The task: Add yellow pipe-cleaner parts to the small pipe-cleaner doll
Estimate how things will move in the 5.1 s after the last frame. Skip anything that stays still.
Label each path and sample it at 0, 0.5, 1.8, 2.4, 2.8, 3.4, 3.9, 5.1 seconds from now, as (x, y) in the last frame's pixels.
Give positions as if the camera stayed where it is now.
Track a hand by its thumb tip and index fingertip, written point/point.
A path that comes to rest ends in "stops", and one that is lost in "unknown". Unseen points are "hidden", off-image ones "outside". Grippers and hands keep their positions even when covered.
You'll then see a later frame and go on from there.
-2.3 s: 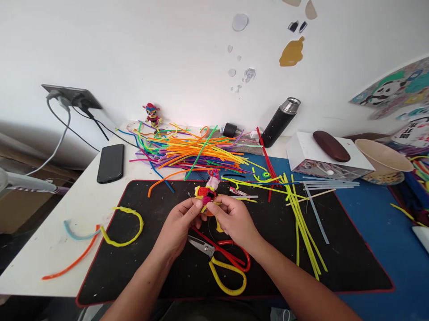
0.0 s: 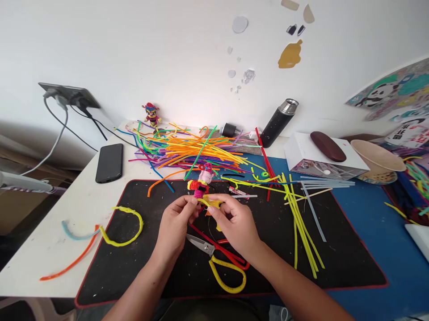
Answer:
pink and red pipe-cleaner doll: (202, 184) (204, 188) (207, 188) (207, 188) (208, 188) (215, 194) (219, 196) (226, 200)
yellow pipe cleaner: (206, 203) (209, 205) (210, 207) (210, 207) (208, 207) (208, 213) (208, 215) (212, 215)
left hand: (198, 197)/(200, 205) (201, 201)/(203, 209) (203, 202)/(204, 211) (203, 201)/(203, 213) (203, 202)/(204, 212) (207, 207)/(207, 220) (209, 208)/(210, 221) (202, 213)/(203, 212)
right hand: (210, 207)/(207, 201) (207, 206)/(204, 205) (211, 206)/(209, 211) (208, 206)/(208, 210) (207, 205)/(210, 210) (208, 211)/(208, 212) (211, 213)/(212, 216) (216, 216)/(218, 216)

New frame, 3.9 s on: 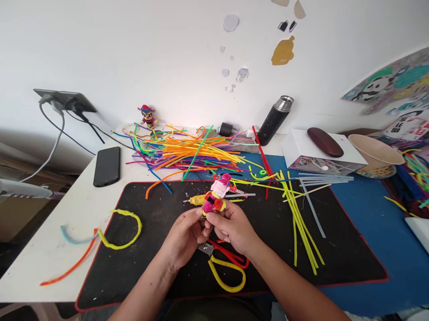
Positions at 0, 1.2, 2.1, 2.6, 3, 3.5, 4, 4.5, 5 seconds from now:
left hand: (206, 208)/(207, 221) (199, 213)/(200, 212) (207, 218)/(209, 220) (207, 217)/(208, 221) (207, 217)/(208, 221) (207, 217)/(208, 221) (200, 210)/(200, 217) (209, 220)/(206, 219) (207, 212)/(206, 211)
right hand: (207, 213)/(209, 216) (213, 215)/(215, 215) (213, 217)/(218, 219) (213, 217)/(217, 219) (212, 217)/(215, 218) (212, 216)/(214, 217) (210, 220)/(212, 220) (203, 223)/(210, 223) (204, 215)/(205, 214)

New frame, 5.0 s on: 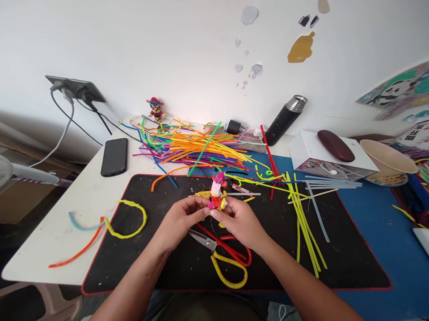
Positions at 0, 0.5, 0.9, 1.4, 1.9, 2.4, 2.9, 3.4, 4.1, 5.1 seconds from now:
pink and red pipe-cleaner doll: (217, 193) (212, 195) (210, 190) (216, 192) (215, 192) (206, 189) (203, 189) (204, 190) (206, 193) (211, 189)
left hand: (213, 208)/(212, 208) (213, 209)/(211, 208) (209, 203)/(209, 204) (212, 207)/(212, 202) (210, 204)/(211, 203) (207, 203)/(206, 204) (206, 203)/(208, 204) (207, 203)/(209, 204) (205, 207)/(209, 209) (210, 204)/(215, 204)
right hand: (210, 210)/(210, 210) (208, 212)/(213, 214) (209, 211)/(212, 212) (211, 210)/(215, 216) (212, 209)/(214, 214) (213, 213)/(216, 217) (212, 209)/(215, 214) (211, 209)/(214, 213) (212, 210)/(215, 214) (220, 206)/(211, 207)

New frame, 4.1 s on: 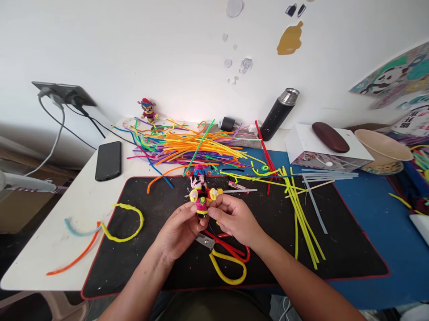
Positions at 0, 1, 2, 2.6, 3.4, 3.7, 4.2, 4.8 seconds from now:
pink and red pipe-cleaner doll: (200, 192) (205, 187) (212, 186) (215, 186) (203, 186) (193, 180) (191, 179) (189, 177)
yellow pipe cleaner: (203, 212) (208, 208) (209, 206) (210, 208) (209, 202) (215, 188) (219, 189) (213, 190)
left hand: (199, 206)/(204, 208) (204, 203)/(210, 203) (206, 201)/(202, 203) (208, 202)/(204, 204) (207, 197)/(208, 201) (199, 190)/(200, 193) (197, 190)/(196, 192) (197, 188)/(202, 186)
right hand: (206, 208)/(211, 212) (213, 205)/(206, 206) (214, 205)/(206, 207) (212, 205)/(210, 209) (213, 198)/(212, 201) (221, 187)/(220, 190) (230, 187)/(226, 190) (223, 191)/(219, 194)

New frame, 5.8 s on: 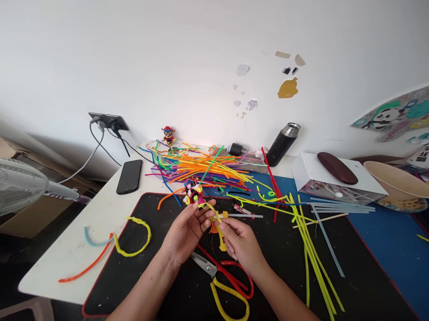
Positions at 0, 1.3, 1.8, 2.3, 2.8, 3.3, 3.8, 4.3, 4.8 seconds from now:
pink and red pipe-cleaner doll: (194, 194) (198, 201) (198, 202) (199, 204) (201, 204) (205, 198) (211, 180) (215, 186) (214, 188)
yellow pipe cleaner: (213, 210) (203, 224) (211, 218) (214, 216) (214, 216) (216, 209) (219, 194) (223, 198) (224, 202)
left hand: (202, 202)/(206, 203) (209, 210)/(206, 211) (208, 212)/(205, 217) (210, 215)/(207, 220) (212, 216)/(209, 222) (213, 209)/(213, 217) (217, 194)/(216, 201) (222, 198)/(219, 205) (221, 203)/(213, 208)
right hand: (219, 221)/(212, 225) (202, 232)/(195, 239) (214, 217)/(208, 224) (219, 211)/(215, 216) (220, 208)/(215, 213) (219, 205)/(216, 213) (225, 190)/(221, 196) (229, 195)/(224, 200) (230, 199)/(224, 202)

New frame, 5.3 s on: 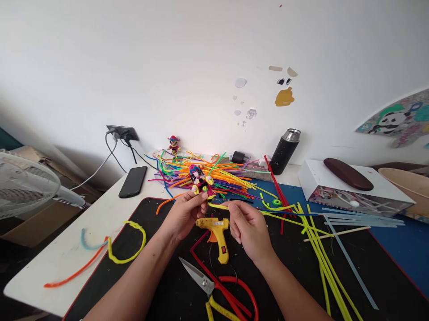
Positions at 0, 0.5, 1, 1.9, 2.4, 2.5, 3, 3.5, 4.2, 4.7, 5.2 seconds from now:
pink and red pipe-cleaner doll: (200, 181) (193, 180) (202, 183) (209, 191) (207, 189) (206, 188) (200, 186) (207, 190) (204, 192) (206, 193) (209, 195)
yellow pipe cleaner: (217, 206) (212, 216) (208, 228) (221, 237) (213, 229) (211, 228) (212, 225) (209, 235) (212, 232) (213, 234) (214, 228)
left hand: (210, 194)/(203, 204) (201, 192)/(192, 203) (211, 199)/(197, 212) (218, 207)/(204, 218) (217, 205)/(203, 214) (216, 204)/(201, 215) (213, 201)/(202, 206) (219, 207)/(206, 210) (219, 209)/(209, 209) (220, 210)/(212, 210) (223, 214)/(214, 213)
right hand: (229, 204)/(220, 211) (227, 200)/(219, 206) (220, 210)/(216, 205) (215, 215)/(216, 218) (217, 211)/(221, 219) (218, 211)/(221, 218) (221, 208)/(223, 217) (221, 210)/(219, 219) (223, 208)/(226, 219) (223, 208)/(225, 218) (223, 207)/(230, 220)

